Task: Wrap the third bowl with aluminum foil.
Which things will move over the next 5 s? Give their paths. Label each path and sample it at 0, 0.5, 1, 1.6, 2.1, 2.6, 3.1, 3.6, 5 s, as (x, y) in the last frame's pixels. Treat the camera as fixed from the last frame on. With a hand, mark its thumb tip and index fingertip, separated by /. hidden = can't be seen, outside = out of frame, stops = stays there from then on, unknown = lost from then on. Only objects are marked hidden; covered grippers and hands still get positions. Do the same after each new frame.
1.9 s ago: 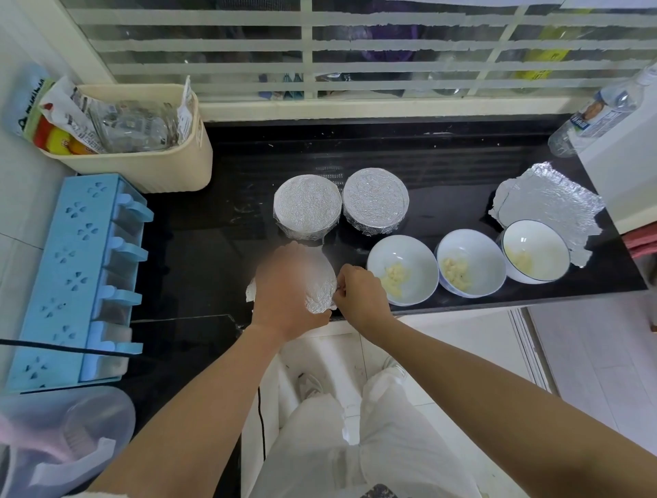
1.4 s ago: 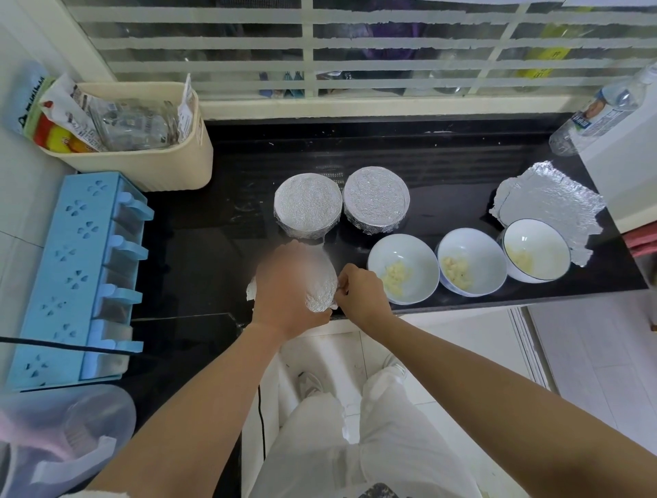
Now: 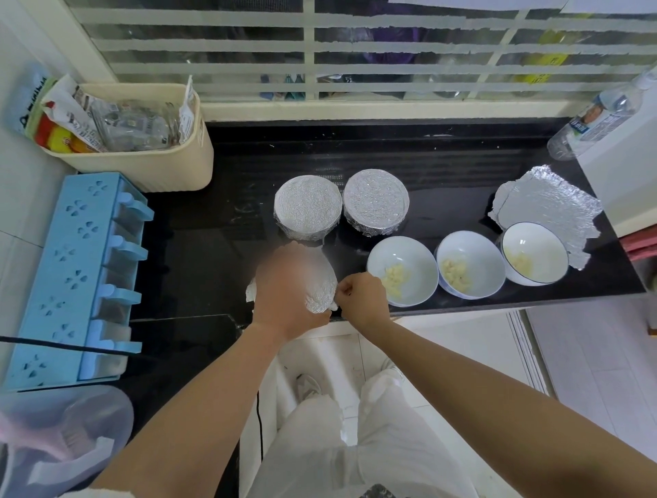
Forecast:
left hand: (333, 310)/(296, 253) (334, 307)/(296, 251) (335, 307)/(295, 251) (337, 303)/(293, 252) (324, 286)/(274, 262) (334, 314)/(322, 260) (333, 311)/(319, 259) (332, 310)/(318, 260) (336, 308)/(298, 252)
right hand: (345, 297)/(341, 304) (334, 310)/(322, 300) (339, 301)/(335, 296) (331, 298)/(325, 303) (345, 273)/(333, 274) (335, 270)/(326, 271) (337, 302)/(338, 278) (341, 293)/(340, 297) (327, 274)/(322, 271)

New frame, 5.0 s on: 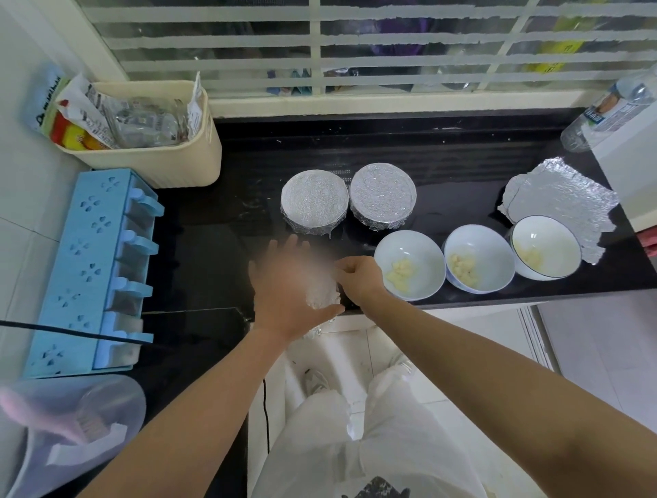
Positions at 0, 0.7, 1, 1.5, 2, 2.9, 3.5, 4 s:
left hand: (342, 302)/(304, 246) (332, 309)/(317, 252) stops
right hand: (333, 268)/(328, 265) (339, 292)/(337, 290) (339, 287)/(341, 290) (341, 286)/(341, 292) (341, 294)/(338, 306) (336, 265)/(324, 263) (338, 297)/(336, 283) (346, 288)/(344, 291)

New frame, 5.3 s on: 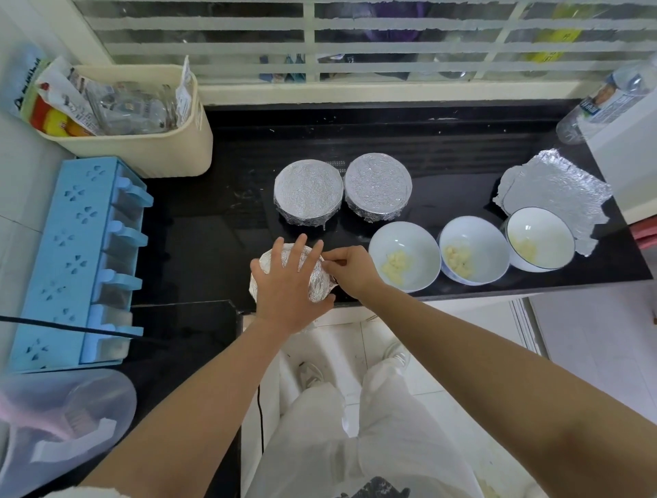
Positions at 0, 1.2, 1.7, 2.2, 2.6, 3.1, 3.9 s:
left hand: (332, 293)/(315, 246) (334, 292)/(314, 248) (332, 293)/(313, 248) (333, 285)/(312, 245) (336, 281)/(279, 246) (335, 296)/(311, 252) (324, 293)/(302, 250)
right hand: (325, 262)/(318, 257) (336, 289)/(333, 283) (337, 282)/(335, 287) (328, 282)/(320, 288) (321, 259)/(316, 262) (339, 267)/(319, 259) (326, 282)/(325, 285)

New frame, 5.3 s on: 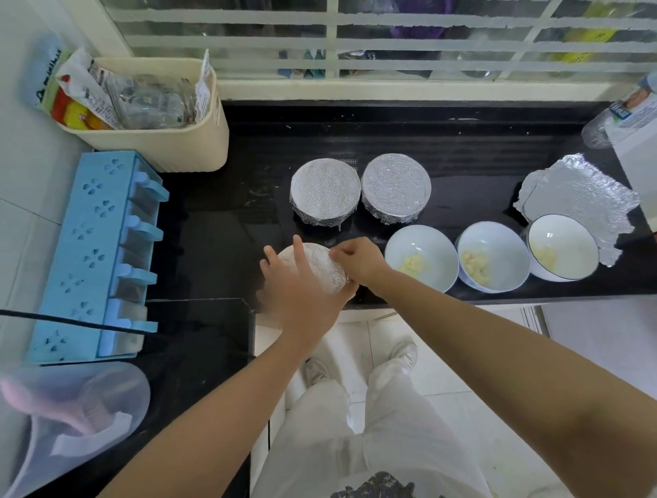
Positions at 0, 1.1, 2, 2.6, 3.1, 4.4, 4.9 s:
left hand: (358, 283)/(293, 238) (345, 291)/(325, 251) (346, 289)/(323, 248) (344, 288)/(320, 246) (345, 289)/(324, 247) (346, 277)/(294, 237) (341, 292)/(322, 249)
right hand: (334, 252)/(331, 260) (347, 284)/(345, 283) (345, 293)/(327, 288) (352, 283)/(347, 264) (351, 272)/(338, 272) (333, 257)/(317, 252) (349, 268)/(339, 255)

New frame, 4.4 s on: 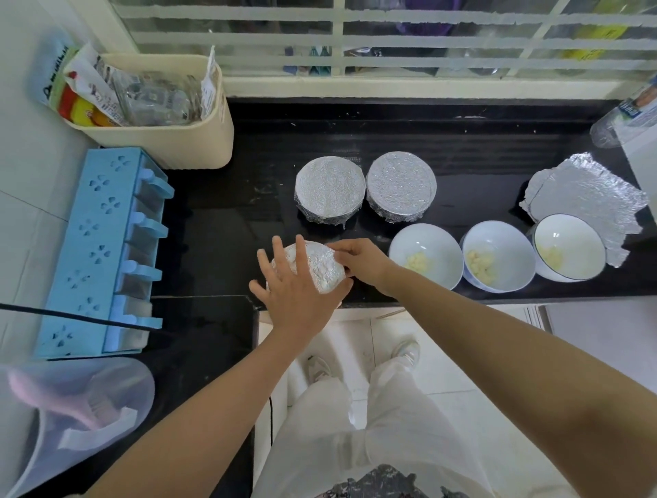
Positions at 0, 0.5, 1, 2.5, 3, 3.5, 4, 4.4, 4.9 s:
left hand: (351, 276)/(298, 235) (345, 290)/(326, 247) (345, 289)/(326, 247) (354, 280)/(309, 232) (338, 283)/(322, 243) stops
right hand: (337, 256)/(321, 250) (353, 267)/(343, 253) (346, 277)/(338, 273) (328, 249)/(328, 242) (344, 272)/(333, 260) (339, 273)/(335, 264) (339, 271)/(338, 261) (347, 278)/(339, 260) (337, 272)/(333, 264)

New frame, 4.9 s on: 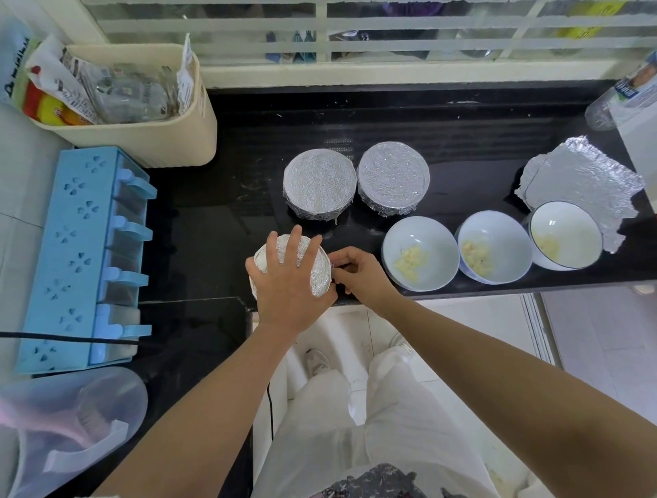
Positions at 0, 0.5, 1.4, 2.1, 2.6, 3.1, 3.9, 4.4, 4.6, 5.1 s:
foil-covered bowl: (292, 268) (292, 268) (290, 267) (292, 270) (291, 271) (300, 263) (306, 263) stops
left hand: (332, 280)/(311, 239) (330, 282)/(312, 239) (338, 269)/(298, 228) (334, 279)/(308, 239) (334, 278)/(307, 239) (342, 261)/(310, 231) (338, 252)/(314, 224) (337, 294)/(312, 230) (332, 304)/(315, 241) (354, 272)/(335, 222)
right hand: (330, 270)/(326, 262) (335, 264)/(335, 267) (328, 259)/(316, 248) (340, 266)/(322, 256) (333, 266)/(329, 266) (339, 258)/(332, 250) (352, 290)/(334, 300) (359, 281)/(348, 287) (357, 286)/(346, 284) (397, 244)/(382, 245)

